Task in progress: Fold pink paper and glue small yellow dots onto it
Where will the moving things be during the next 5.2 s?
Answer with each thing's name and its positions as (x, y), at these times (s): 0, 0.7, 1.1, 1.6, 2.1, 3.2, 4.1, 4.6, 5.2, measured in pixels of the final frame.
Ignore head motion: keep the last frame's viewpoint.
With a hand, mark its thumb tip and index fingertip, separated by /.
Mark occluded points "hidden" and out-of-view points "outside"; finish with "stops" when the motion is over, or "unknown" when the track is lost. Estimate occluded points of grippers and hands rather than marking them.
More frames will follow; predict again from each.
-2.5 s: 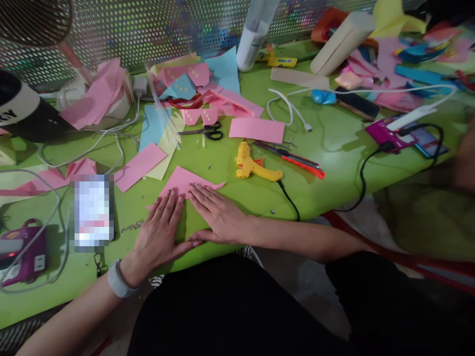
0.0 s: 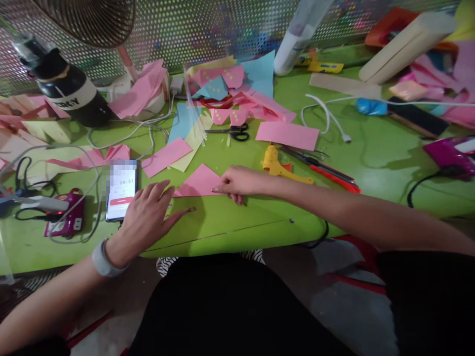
left hand: (189, 210)/(178, 190) (212, 198)/(193, 204) (180, 199)/(159, 208) (184, 197)/(182, 193) (180, 197)/(189, 194) (182, 195)/(187, 192) (190, 200)/(209, 188) (215, 221)/(208, 182) (216, 222)/(208, 184)
right hand: (210, 195)/(228, 198) (214, 197)/(229, 197) (212, 200)/(230, 197) (218, 192)/(223, 193) (223, 190)/(218, 193) (222, 187)/(221, 191) (218, 185)/(222, 185) (216, 183)/(221, 186) (227, 179)/(232, 187)

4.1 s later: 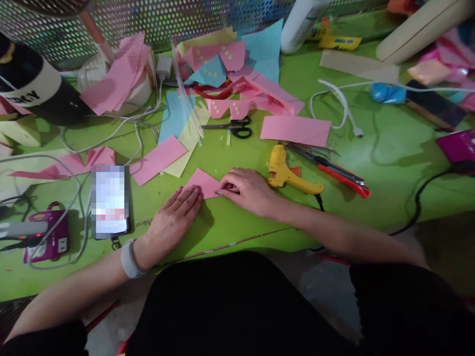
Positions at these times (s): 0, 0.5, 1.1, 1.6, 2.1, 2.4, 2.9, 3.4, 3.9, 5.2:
pink folded paper triangle: (201, 184) (203, 183) (203, 183) (198, 184) (200, 182) (200, 186) (202, 190) (190, 194) (200, 190) (202, 189)
left hand: (188, 212)/(208, 197) (217, 233)/(208, 191) (217, 235)/(207, 192) (216, 233)/(206, 193) (217, 235)/(204, 192) (208, 239)/(194, 193) (196, 243)/(176, 199) (196, 243)/(177, 199) (195, 243)/(176, 198) (208, 209)/(191, 215)
right hand: (218, 191)/(222, 191) (216, 189)/(221, 192) (227, 185)/(233, 192) (206, 224)/(202, 186) (205, 239)/(201, 192) (211, 236)/(207, 193) (234, 234)/(233, 191) (188, 205)/(206, 208) (218, 202)/(240, 200) (206, 207)/(229, 204)

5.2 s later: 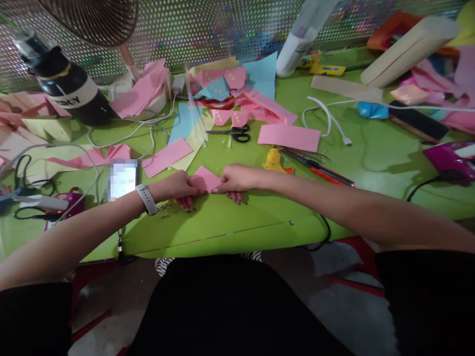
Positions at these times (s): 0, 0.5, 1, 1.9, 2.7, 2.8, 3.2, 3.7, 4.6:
pink folded paper triangle: (204, 181) (200, 184) (198, 187) (199, 173) (188, 170) (188, 168) (199, 177) (203, 175) (203, 187)
left hand: (208, 199)/(193, 204) (167, 199)/(148, 210) (178, 190)/(173, 198) (199, 172)/(197, 178) (187, 165)/(185, 175) (186, 165)/(185, 173) (196, 177)/(196, 181) (196, 179)/(198, 176) (193, 190)/(198, 182)
right hand: (206, 198)/(227, 196) (207, 200)/(228, 198) (213, 197)/(217, 192) (215, 156)/(221, 158) (213, 167)/(214, 164) (207, 175)/(207, 173) (210, 172)/(214, 172) (208, 181)/(208, 176) (221, 179)/(217, 169)

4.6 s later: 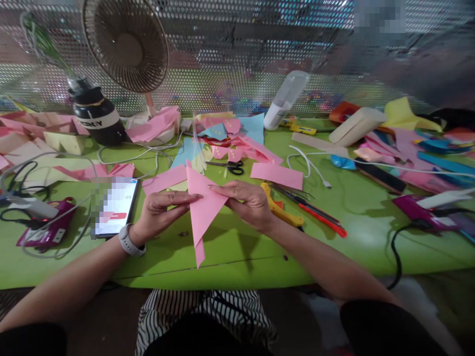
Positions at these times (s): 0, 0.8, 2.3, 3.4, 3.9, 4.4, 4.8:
pink folded paper triangle: (203, 205) (203, 207) (199, 188) (215, 213) (216, 214) (199, 187) (199, 189)
left hand: (192, 208)/(198, 199) (193, 211)/(200, 202) (195, 204)/(191, 208) (209, 223)/(209, 215) (211, 226)/(209, 219) (197, 198)/(192, 193) (198, 198)/(193, 193)
right hand: (220, 200)/(217, 188) (220, 212)/(215, 200) (213, 205)/(210, 203) (209, 196)/(207, 198) (207, 200)/(208, 203) (209, 200)/(210, 196) (208, 201)/(209, 197)

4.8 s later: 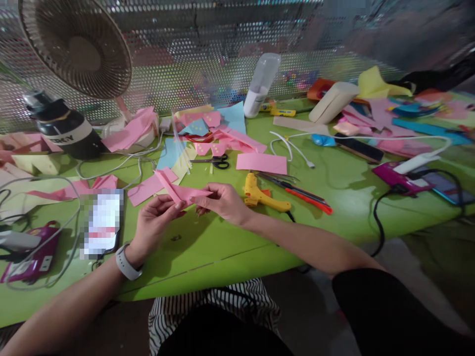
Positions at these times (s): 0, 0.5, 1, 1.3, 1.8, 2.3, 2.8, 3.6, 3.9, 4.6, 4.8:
pink folded paper triangle: (183, 195) (181, 194) (180, 195) (180, 195) (176, 192) (186, 197) (192, 204) (197, 211) (196, 210) (196, 210) (196, 204)
left hand: (183, 205)/(178, 199) (184, 204)/(178, 198) (190, 210)/(183, 201) (188, 209)/(181, 199) (183, 206)/(177, 196) (189, 211)/(182, 199) (188, 209)/(187, 206) (197, 219)/(193, 215) (198, 219)/(193, 216) (195, 215)/(191, 213) (186, 208)/(182, 200)
right hand: (191, 207)/(194, 201) (192, 204)/(195, 202) (190, 208)/(195, 205) (190, 205)/(197, 204) (202, 189)/(208, 190) (194, 211)/(194, 209) (194, 218)/(195, 218) (198, 226)/(197, 224) (197, 227)/(198, 226) (195, 229)/(200, 227) (196, 221)/(200, 219)

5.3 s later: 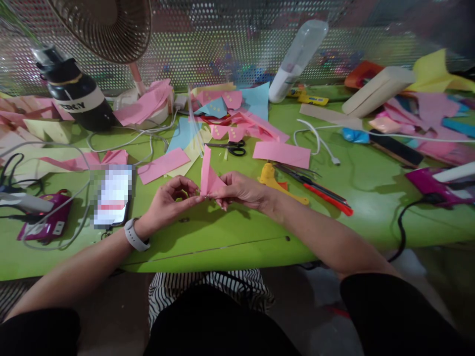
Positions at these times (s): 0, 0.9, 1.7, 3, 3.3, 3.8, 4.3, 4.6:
pink folded paper triangle: (211, 183) (204, 187) (188, 172) (195, 183) (191, 177) (199, 195) (202, 193) (201, 190)
left hand: (204, 200)/(194, 193) (210, 199)/(207, 209) (192, 180)/(189, 191) (192, 184)/(195, 181) (187, 183)/(185, 191) (145, 146)/(170, 161) (209, 229)/(201, 188) (200, 218)/(194, 180)
right hand: (211, 202)/(213, 199) (202, 210)/(204, 206) (218, 183)/(219, 186) (206, 179)/(207, 180) (205, 189)/(203, 187) (220, 194)/(209, 194) (279, 196)/(264, 188) (333, 186)/(324, 179)

